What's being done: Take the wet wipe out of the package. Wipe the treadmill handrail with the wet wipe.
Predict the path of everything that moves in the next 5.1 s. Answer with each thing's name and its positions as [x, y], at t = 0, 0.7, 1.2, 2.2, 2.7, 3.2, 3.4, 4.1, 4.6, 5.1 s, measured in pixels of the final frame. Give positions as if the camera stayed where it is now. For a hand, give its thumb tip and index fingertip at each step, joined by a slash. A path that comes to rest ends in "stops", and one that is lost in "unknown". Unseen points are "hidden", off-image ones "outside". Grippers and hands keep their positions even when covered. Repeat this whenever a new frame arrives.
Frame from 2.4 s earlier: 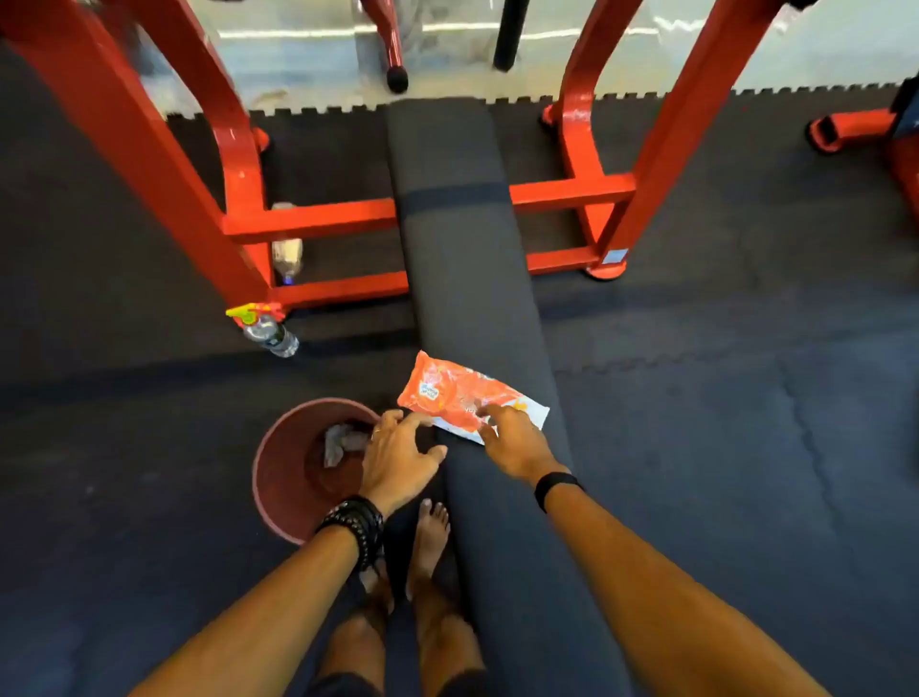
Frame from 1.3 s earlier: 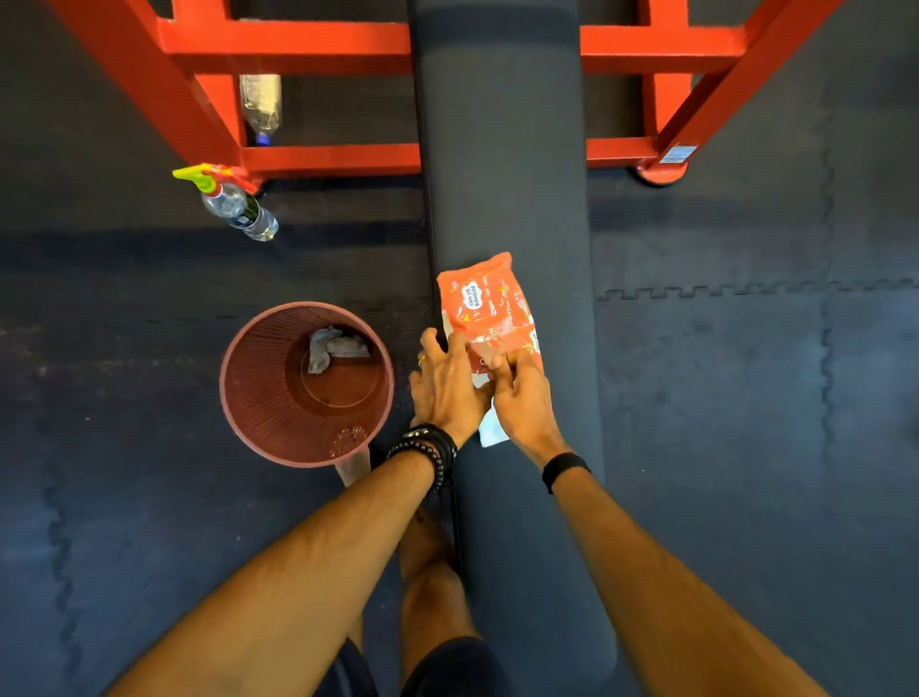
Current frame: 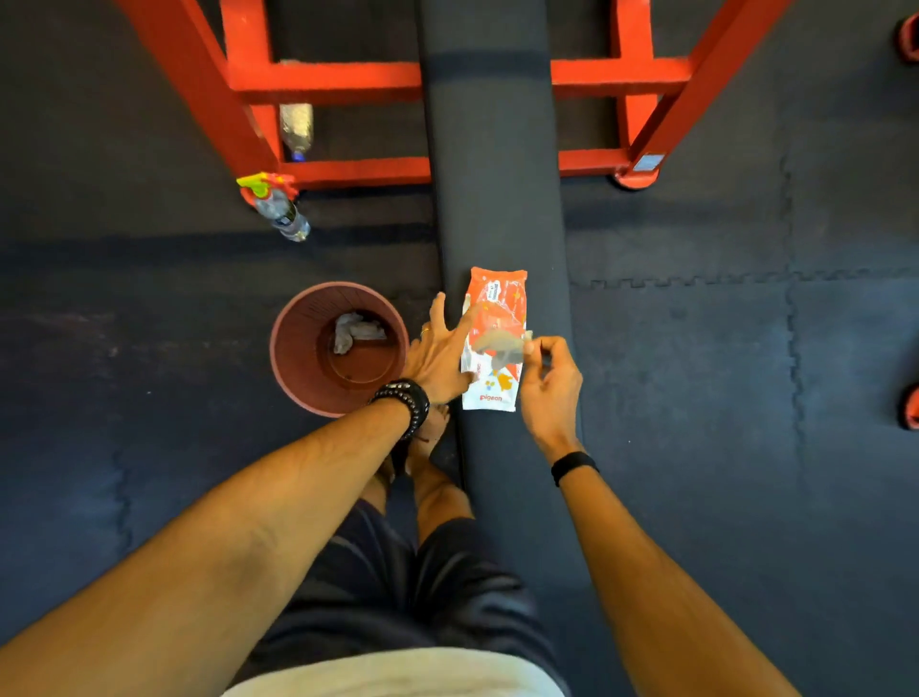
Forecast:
orange and white wet wipe package: [494, 336] [415, 463] hidden hidden hidden hidden hidden hidden hidden hidden
white wet wipe: [507, 345] outside outside hidden hidden hidden hidden hidden hidden hidden
left hand: [473, 378]/[474, 303] outside outside unknown
right hand: [529, 342]/[528, 356] [20, 478]/outside outside unknown

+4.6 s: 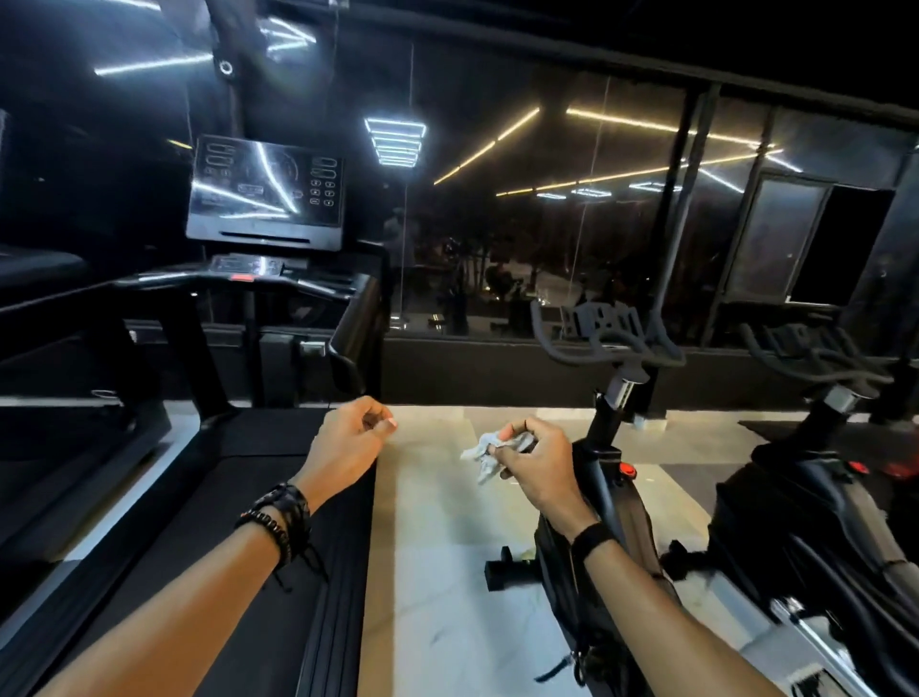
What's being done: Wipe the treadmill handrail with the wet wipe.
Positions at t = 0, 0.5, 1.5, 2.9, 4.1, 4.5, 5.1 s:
white wet wipe: [488, 453] [463, 389] [348, 353] [355, 343] [367, 381] [367, 382] [370, 363]
left hand: [393, 425]/[394, 427] [381, 366]/[380, 364] [319, 322]/[327, 331] [329, 309]/[338, 325] [342, 313]/[334, 338] [343, 312]/[338, 336] [339, 323]/[339, 333]
right hand: [495, 451]/[506, 449] [466, 396]/[465, 380] [352, 350]/[350, 349] [358, 342]/[357, 341] [368, 380]/[369, 374] [368, 379]/[369, 371] [369, 360]/[369, 358]

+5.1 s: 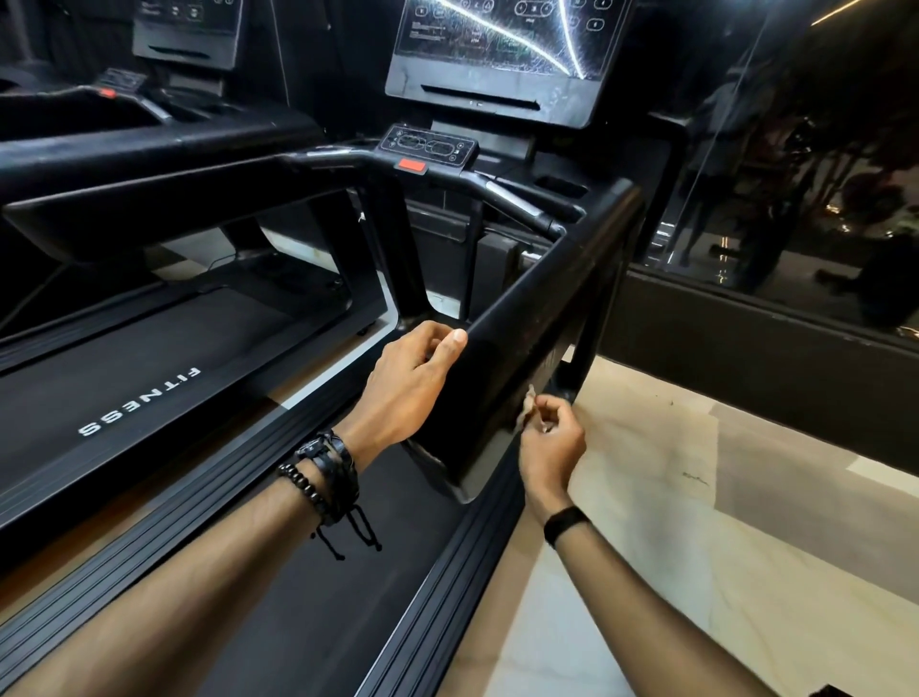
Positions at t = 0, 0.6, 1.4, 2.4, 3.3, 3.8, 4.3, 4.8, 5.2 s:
white wet wipe: [528, 408] [534, 383] [519, 372] [466, 355] [467, 352] [454, 364] [443, 365] [431, 408] [440, 398]
left hand: [458, 330]/[463, 343] [457, 331]/[463, 343] [450, 347]/[456, 336] [449, 347]/[455, 340] [445, 328]/[456, 346] [414, 295]/[456, 335] [408, 296]/[458, 336] [412, 299]/[460, 341] [423, 300]/[461, 343]
right hand: [530, 399]/[530, 398] [536, 394]/[533, 385] [534, 373]/[526, 363] [471, 351]/[466, 344] [485, 353]/[476, 349] [470, 361]/[463, 356] [458, 367]/[447, 359] [433, 423]/[425, 413] [446, 416]/[440, 403]

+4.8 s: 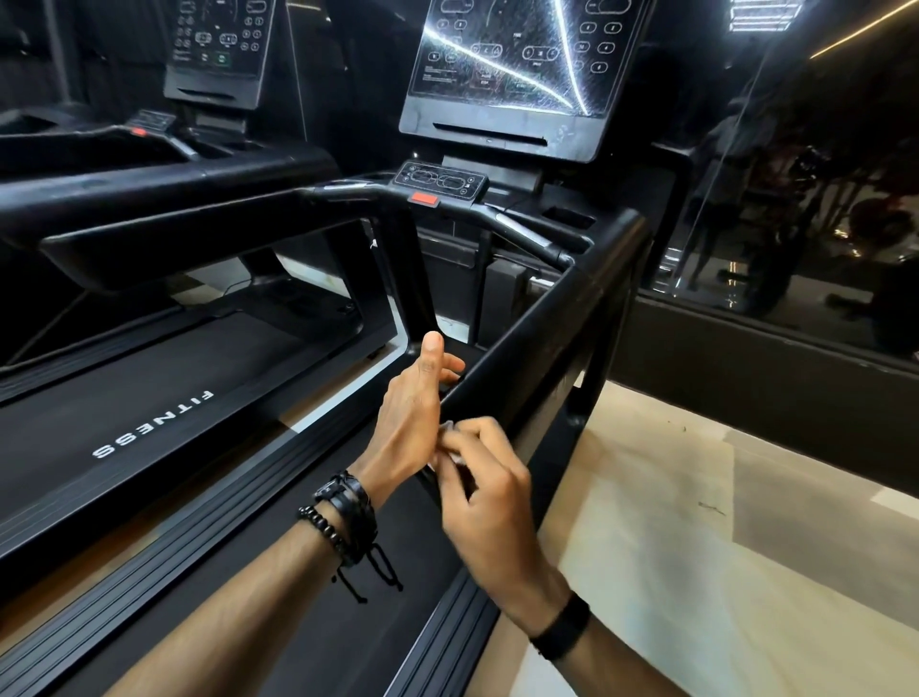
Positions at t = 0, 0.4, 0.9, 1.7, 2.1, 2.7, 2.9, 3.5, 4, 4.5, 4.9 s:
white wet wipe: [444, 438] [453, 428] [484, 491] [525, 431] [538, 390] [546, 430] [555, 371] [546, 394] [529, 366] [537, 342] [535, 339]
left hand: [427, 333]/[472, 371] [437, 334]/[473, 373] [474, 378]/[468, 368] [519, 383]/[478, 366] [545, 363]/[499, 335] [537, 355]/[503, 339] [533, 352]/[497, 342] [487, 348]/[453, 404] [471, 377]/[459, 415] [483, 398]/[425, 404] [484, 398]/[429, 407]
right hand: [446, 454]/[438, 443] [459, 446]/[453, 434] [483, 502]/[478, 504] [523, 434]/[524, 439] [544, 388]/[545, 395] [549, 417]/[546, 424] [563, 368]/[561, 369] [546, 402]/[549, 397] [536, 358]/[530, 348] [539, 339]/[535, 329] [538, 333]/[531, 329]

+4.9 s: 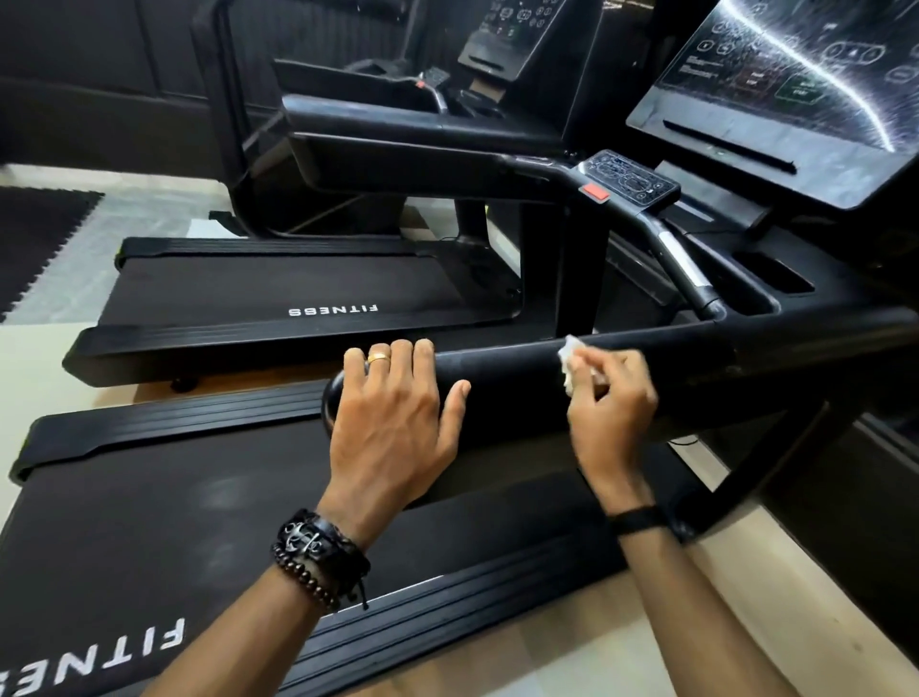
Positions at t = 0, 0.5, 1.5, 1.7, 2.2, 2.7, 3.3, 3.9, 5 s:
white wet wipe: [572, 361] [521, 354] [618, 347] [557, 377] [592, 369] [594, 383] [614, 348] [611, 357] [562, 469]
left hand: [453, 381]/[405, 361] [429, 390]/[409, 357] [514, 348]/[480, 371] [513, 348]/[481, 370] [516, 349]/[483, 371] [515, 349]/[478, 368] [514, 351]/[477, 369] [523, 345]/[495, 366] [533, 351]/[500, 367]
right hand: [577, 355]/[574, 348] [522, 349]/[518, 345] [608, 340]/[602, 337] [574, 373]/[568, 368] [590, 366]/[585, 354] [599, 372]/[594, 361] [605, 340]/[601, 335] [607, 358]/[603, 350] [557, 471]/[568, 464]

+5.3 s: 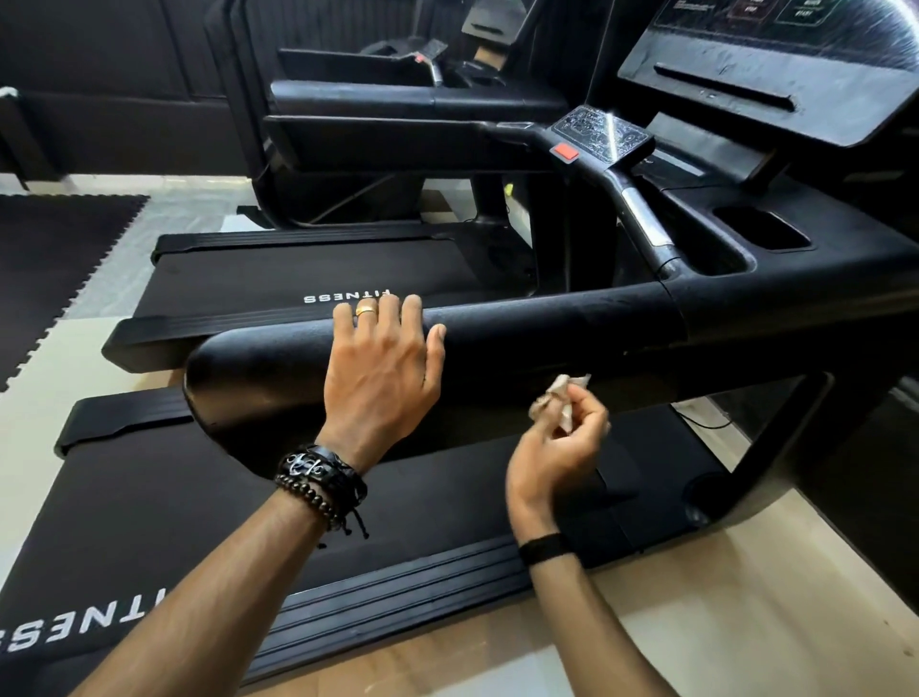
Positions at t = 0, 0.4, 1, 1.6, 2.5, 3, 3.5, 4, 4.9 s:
white wet wipe: [559, 400] [574, 406] [564, 414] [581, 416] [538, 338] [527, 331] [585, 318] [626, 322] [639, 301]
left hand: [432, 326]/[398, 321] [435, 326]/[399, 322] [438, 323]/[402, 336] [440, 322]/[400, 328] [440, 321]/[404, 332] [440, 321]/[404, 335] [440, 323]/[402, 328] [486, 321]/[446, 325] [485, 321]/[441, 326]
right hand: [548, 401]/[548, 397] [566, 410]/[570, 399] [566, 420]/[570, 411] [595, 400]/[593, 392] [544, 338]/[538, 337] [543, 324]/[537, 325] [588, 320]/[582, 318] [630, 315]/[623, 310] [650, 292]/[646, 301]

